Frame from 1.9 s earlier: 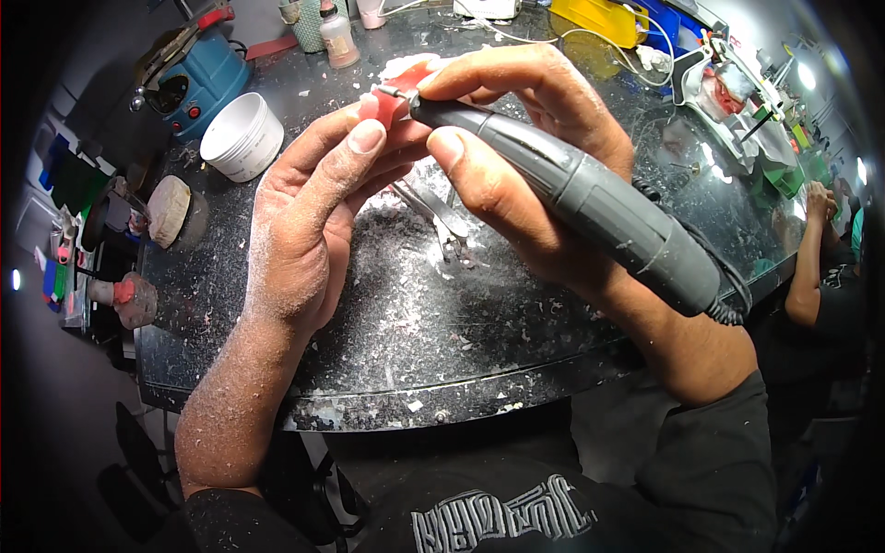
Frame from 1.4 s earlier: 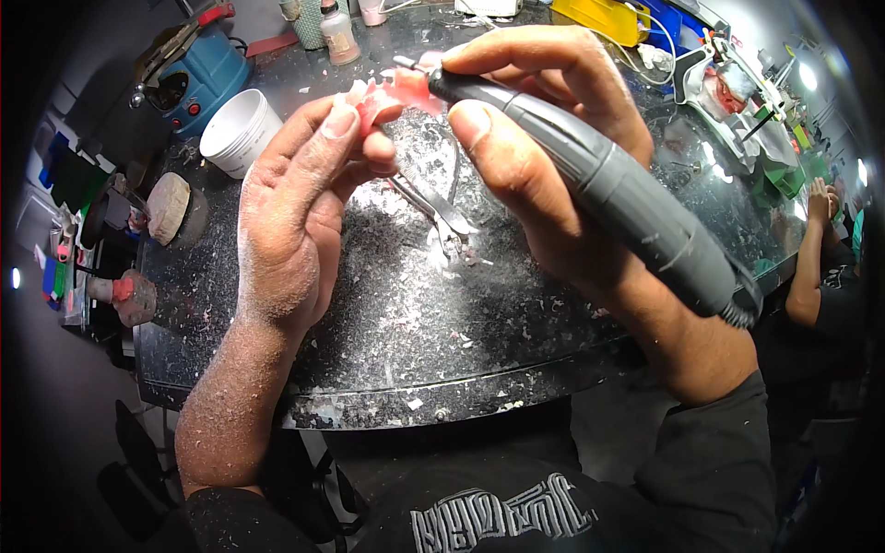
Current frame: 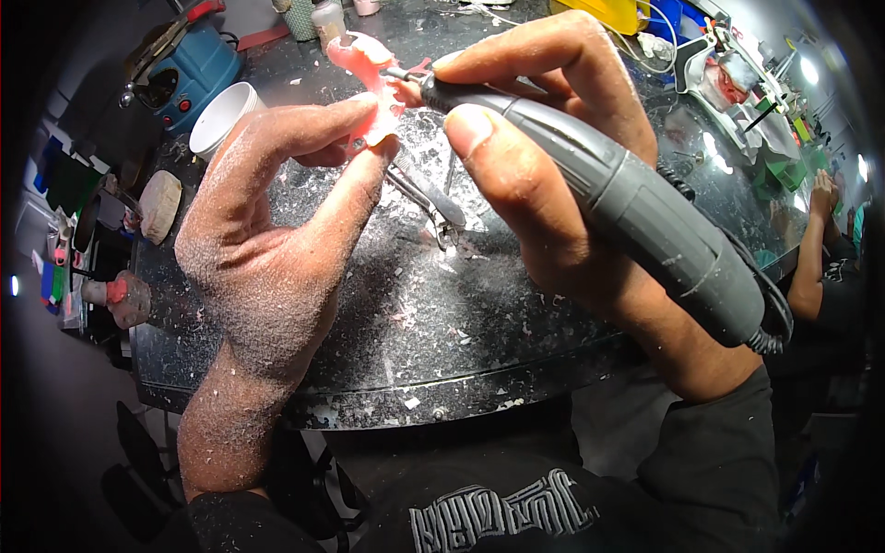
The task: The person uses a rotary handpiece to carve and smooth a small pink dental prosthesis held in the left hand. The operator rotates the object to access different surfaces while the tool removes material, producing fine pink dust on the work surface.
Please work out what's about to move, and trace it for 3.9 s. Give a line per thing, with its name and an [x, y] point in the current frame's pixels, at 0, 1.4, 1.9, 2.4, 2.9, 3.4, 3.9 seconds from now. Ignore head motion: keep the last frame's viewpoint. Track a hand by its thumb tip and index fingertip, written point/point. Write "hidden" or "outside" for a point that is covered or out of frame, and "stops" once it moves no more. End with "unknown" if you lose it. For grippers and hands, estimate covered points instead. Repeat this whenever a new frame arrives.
pink dental prosthesis: [376, 86] [376, 96] [378, 93] [368, 81] [386, 89] [388, 89] [395, 107]
gray rotary handpiece: [611, 187] [588, 187] [596, 192] [619, 195] [605, 186] [612, 183] [623, 149]
left hand: [361, 166]/[360, 109] [366, 158]/[353, 105] [368, 162]/[359, 105] [359, 151]/[344, 95] [311, 100]/[353, 92] [323, 109]/[359, 100] [335, 124]/[366, 123]
right hand: [462, 140]/[457, 63] [459, 137]/[459, 55] [433, 154]/[444, 83] [484, 135]/[477, 64] [453, 125]/[469, 39] [443, 140]/[449, 60] [434, 153]/[437, 78]

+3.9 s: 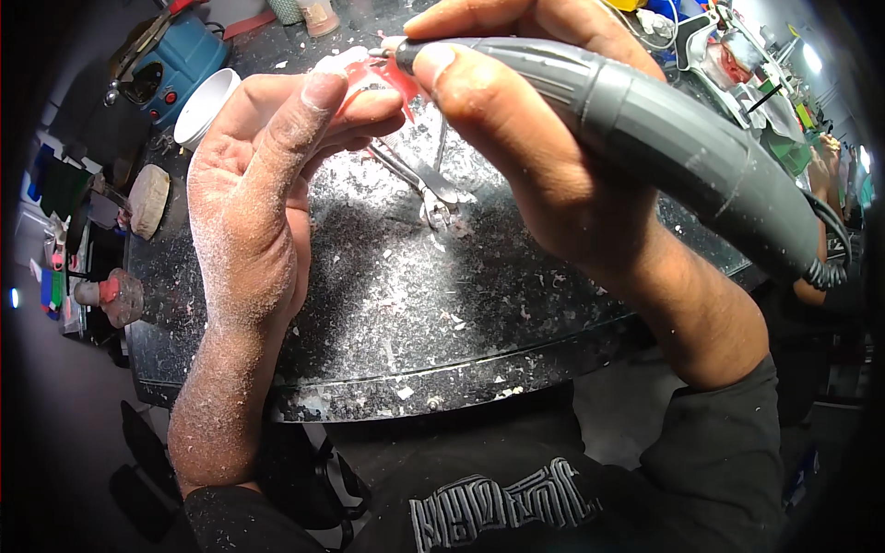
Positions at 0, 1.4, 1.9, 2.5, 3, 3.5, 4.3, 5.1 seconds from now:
pink dental prosthesis: [373, 75] [330, 125] [331, 108] [362, 73] [362, 68] [363, 67] [362, 69] [354, 68]
gray rotary handpiece: [629, 111] [556, 169] [560, 148] [604, 146] [588, 149] [588, 151] [554, 142] [561, 172]
left hand: [307, 95]/[343, 94] [285, 87]/[352, 74] [276, 75]/[347, 71] [298, 85]/[336, 58] [316, 94]/[339, 66] [318, 96]/[342, 73] [275, 88]/[338, 73] [271, 85]/[310, 75]
right hand: [415, 120]/[416, 37] [373, 140]/[369, 14] [385, 109]/[380, 19] [428, 102]/[420, 28] [407, 115]/[412, 40] [403, 112]/[419, 40] [416, 103]/[396, 9] [416, 131]/[410, 54]

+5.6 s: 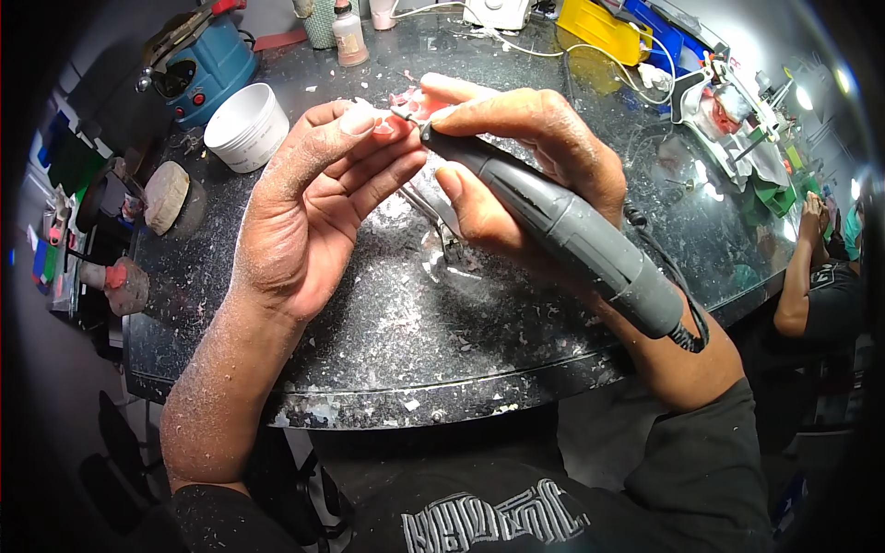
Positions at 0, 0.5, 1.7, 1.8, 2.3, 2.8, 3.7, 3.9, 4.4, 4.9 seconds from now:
pink dental prosthesis: [404, 115] [402, 114] [392, 108] [395, 108] [400, 111] [393, 111] [380, 111] [378, 105] [379, 95] [386, 93]
gray rotary handpiece: [561, 221] [559, 223] [561, 232] [561, 230] [558, 235] [553, 234] [575, 241] [574, 239] [597, 205] [606, 177]
left hand: [331, 120]/[357, 111] [336, 123]/[355, 107] [352, 128]/[348, 99] [353, 129]/[350, 98] [337, 120]/[360, 109] unknown
right hand: [443, 183]/[446, 121] [443, 184]/[444, 124] [444, 178]/[458, 125] [444, 178]/[458, 125] [443, 188]/[446, 132] [440, 187]/[442, 124] [461, 198]/[473, 127] [457, 193]/[467, 122] [481, 157]/[478, 110] [497, 139]/[467, 107]

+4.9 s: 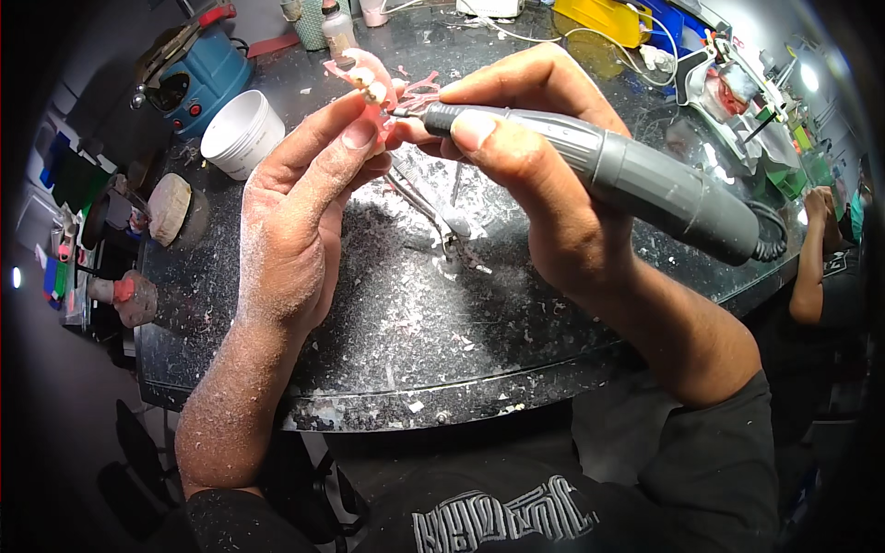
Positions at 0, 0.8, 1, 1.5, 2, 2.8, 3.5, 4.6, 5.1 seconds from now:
pink dental prosthesis: [372, 91] [376, 90] [377, 93] [360, 104] [358, 129] [343, 141] [343, 138] [340, 136] [369, 131]
gray rotary handpiece: [606, 166] [604, 173] [599, 175] [605, 174] [587, 195] [564, 225] [566, 228] [566, 229] [556, 193]
left hand: [345, 132]/[366, 95] [346, 133]/[374, 96] [348, 139]/[370, 97] [359, 137]/[373, 102] [384, 143]/[385, 104] [385, 146]/[375, 104] [380, 146]/[375, 105] [377, 154]/[374, 110] [382, 143]/[393, 98]
right hand: [484, 131]/[453, 99] [475, 140]/[454, 106] [470, 146]/[453, 106] [472, 145]/[459, 101] [452, 160]/[448, 106] [422, 201]/[436, 131] [425, 199]/[435, 134] [424, 201]/[433, 138] [424, 149]/[432, 81]

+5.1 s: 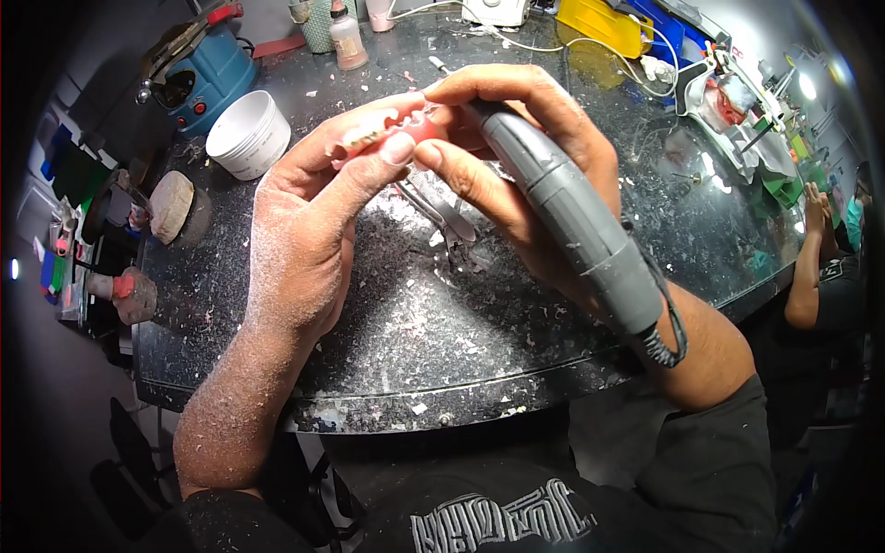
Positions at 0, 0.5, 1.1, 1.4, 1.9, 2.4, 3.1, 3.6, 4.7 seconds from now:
pink dental prosthesis: [383, 134] [407, 120] [395, 134] [362, 146] [366, 157] stops
gray rotary handpiece: [563, 200] [575, 194] [572, 200] [573, 223] [575, 229] [576, 230] [576, 239] [572, 241] [567, 239]
left hand: [397, 147]/[406, 103] [398, 152]/[404, 134] [397, 151]/[385, 126] [382, 151]/[367, 130] [371, 166]/[362, 145] [371, 165]/[362, 143] [371, 167]/[361, 144] [375, 155]/[356, 144] [372, 156]/[357, 142]
right hand: [436, 154]/[446, 88] [448, 144]/[466, 62] [448, 144]/[457, 71] [464, 187]/[449, 102] [462, 198]/[455, 126] [462, 199]/[450, 128] [440, 209]/[440, 134] [463, 196]/[445, 129] [442, 204]/[437, 130]

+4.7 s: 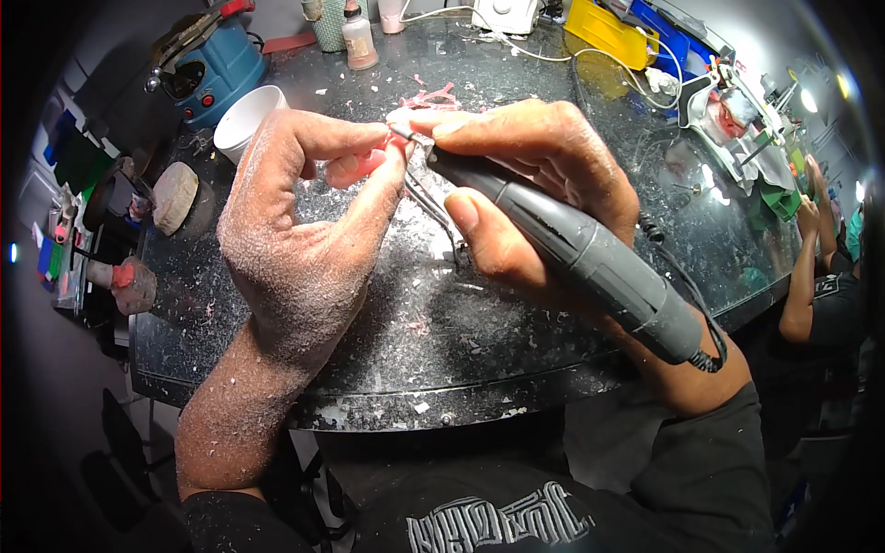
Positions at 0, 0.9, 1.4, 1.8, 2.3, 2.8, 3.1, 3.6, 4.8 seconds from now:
pink dental prosthesis: [376, 152] [401, 108] [397, 95] [408, 99] [399, 101] [387, 108] [383, 115] [375, 120] [385, 108]
gray rotary handpiece: [575, 242] [573, 227] [612, 210] [604, 209] [591, 223] [593, 223] [591, 228] [588, 231] [582, 231]
left hand: [386, 155]/[373, 140] [411, 150]/[413, 106] [398, 153]/[388, 79] [407, 152]/[397, 85] [407, 152]/[391, 98] [410, 154]/[389, 105] [404, 155]/[387, 116] [404, 150]/[388, 124] [404, 148]/[390, 105]
right hand: [456, 204]/[455, 133] [451, 180]/[464, 84] [491, 176]/[483, 115] [483, 179]/[469, 118] [465, 193]/[459, 130] [467, 191]/[458, 124] [463, 191]/[453, 127] [465, 192]/[461, 127] [457, 196]/[456, 128]

